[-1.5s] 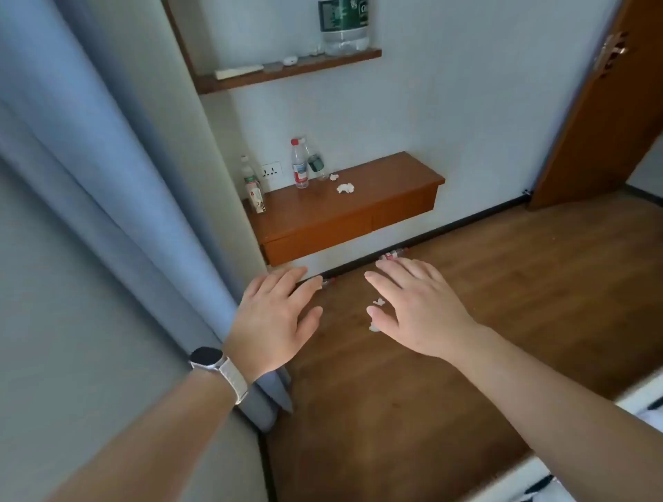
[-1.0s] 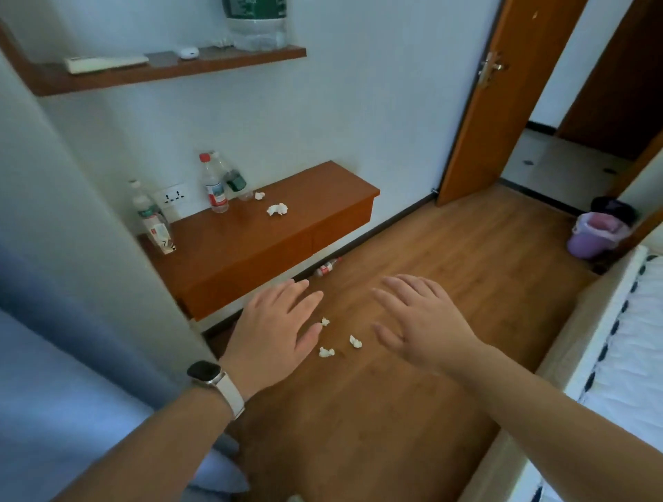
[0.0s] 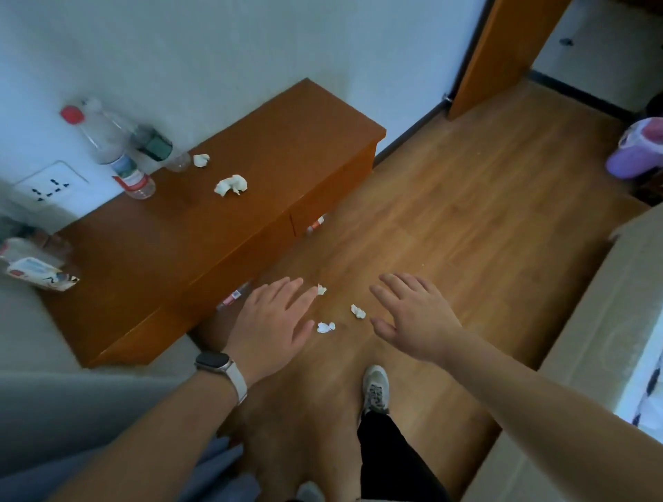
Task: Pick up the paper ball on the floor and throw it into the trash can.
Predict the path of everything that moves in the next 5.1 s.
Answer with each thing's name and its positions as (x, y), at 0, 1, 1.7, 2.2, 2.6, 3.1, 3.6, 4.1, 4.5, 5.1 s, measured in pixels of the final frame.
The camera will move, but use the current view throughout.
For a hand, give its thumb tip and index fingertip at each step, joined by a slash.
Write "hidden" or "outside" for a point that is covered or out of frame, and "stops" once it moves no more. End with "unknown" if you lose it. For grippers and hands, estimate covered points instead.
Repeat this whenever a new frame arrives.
crumpled white paper ball: (323, 328) (323, 328) (323, 331) (324, 333) (330, 306) (317, 253) (380, 178) (595, 58) outside outside
small white paper ball: (331, 326) (331, 326) (333, 329) (344, 328) (356, 303) (374, 242) (463, 175) outside outside outside
left hand: (313, 321)/(312, 293) (319, 326)/(317, 316) (322, 333)/(321, 328) (324, 337)/(324, 335) (330, 310)/(329, 304) (315, 258)/(317, 246) (374, 187)/(376, 172) (579, 74)/(582, 55) outside outside
right hand: (376, 319)/(379, 295) (332, 325)/(331, 312) (333, 331)/(332, 327) (343, 330)/(341, 325) (353, 305)/(353, 300) (369, 248)/(369, 237) (451, 184)/(451, 174) outside outside outside

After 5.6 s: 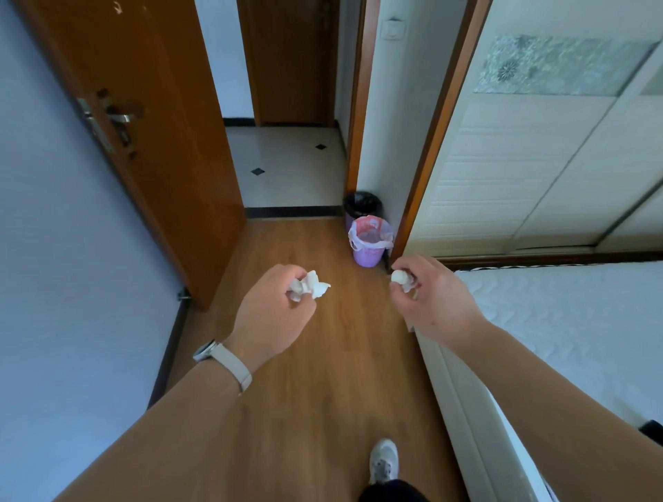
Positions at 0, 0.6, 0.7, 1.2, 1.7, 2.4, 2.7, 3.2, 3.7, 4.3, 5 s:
crumpled white paper ball: (309, 286) (336, 156) (337, 149) (310, 128) (277, 104) (323, 96) (348, 96) (358, 102) (357, 122) (356, 183) (358, 182)
small white paper ball: (402, 278) (387, 163) (385, 156) (356, 137) (310, 111) (348, 103) (372, 103) (373, 109) (365, 123) (360, 185) (362, 180)
left hand: (311, 295)/(312, 283) (330, 175)/(330, 164) (332, 167)/(331, 157) (312, 144)/(310, 135) (281, 118)/(282, 113) (323, 108)/(324, 105) (347, 107)/(349, 105) (356, 110)/(359, 110) (354, 129)/(357, 128) (354, 187)/(355, 187) (353, 182)/(357, 183)
right hand: (392, 286)/(393, 274) (378, 172)/(378, 164) (376, 165)/(376, 158) (349, 145)/(352, 140) (310, 121)/(311, 117) (348, 114)/(348, 112) (370, 115)/(372, 113) (372, 121)/(374, 121) (364, 135)/(367, 138) (358, 194)/(361, 195) (360, 192)/(365, 194)

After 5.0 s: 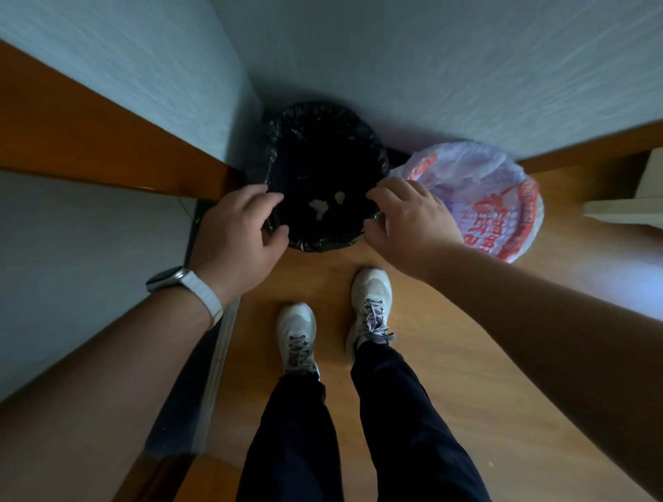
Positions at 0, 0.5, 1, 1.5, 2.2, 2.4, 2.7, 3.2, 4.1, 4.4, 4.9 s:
left hand: (283, 225)/(277, 197) (227, 357)/(231, 155) unknown

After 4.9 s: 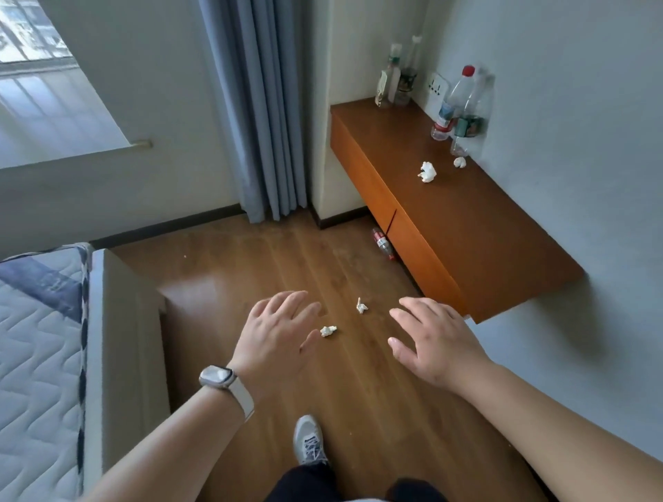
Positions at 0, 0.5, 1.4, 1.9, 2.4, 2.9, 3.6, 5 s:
crumpled white paper ball: (328, 331) (328, 331) (328, 331) (332, 328) (332, 321) (318, 296) (260, 231) outside
crumpled white paper ball: (360, 306) (360, 306) (360, 306) (359, 306) (358, 310) (344, 287) (304, 227) outside
left hand: (313, 332)/(313, 311) (304, 294)/(309, 272) (333, 326)/(333, 315) (330, 334)/(329, 324) (331, 324)/(329, 324) (319, 301)/(317, 299) (265, 239)/(260, 235) outside
right hand: (393, 337)/(396, 315) (365, 289)/(370, 279) (360, 313)/(361, 306) (362, 314)/(357, 302) (359, 313)/(359, 311) (345, 291)/(344, 288) (304, 233)/(308, 228) outside

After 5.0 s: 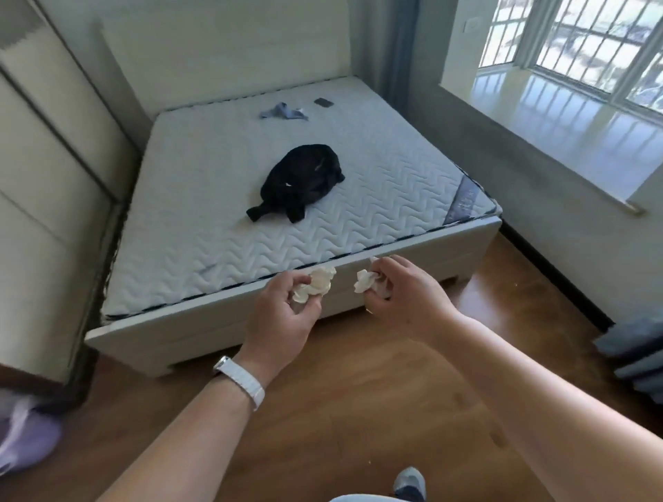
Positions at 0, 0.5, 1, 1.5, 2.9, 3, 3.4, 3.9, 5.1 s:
crumpled white paper ball: (314, 284) outside outside outside outside outside outside outside outside
crumpled white paper ball: (369, 282) (67, 395) outside outside outside outside outside outside outside
left hand: (321, 296)/(315, 284) outside outside outside outside outside outside outside outside
right hand: (365, 291)/(368, 275) (59, 411)/(64, 383) outside outside outside outside outside outside outside

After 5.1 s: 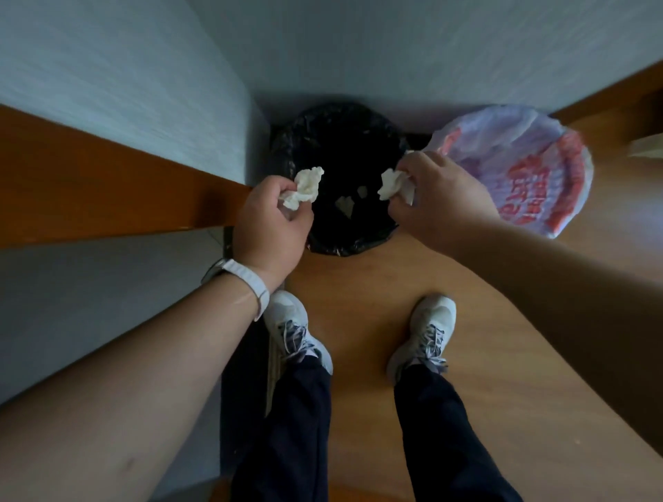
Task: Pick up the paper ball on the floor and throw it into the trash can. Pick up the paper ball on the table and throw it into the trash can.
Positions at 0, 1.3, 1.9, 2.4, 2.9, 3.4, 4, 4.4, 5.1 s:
left hand: (308, 201)/(301, 194) (538, 70)/outside unknown
right hand: (393, 193)/(398, 163) outside unknown

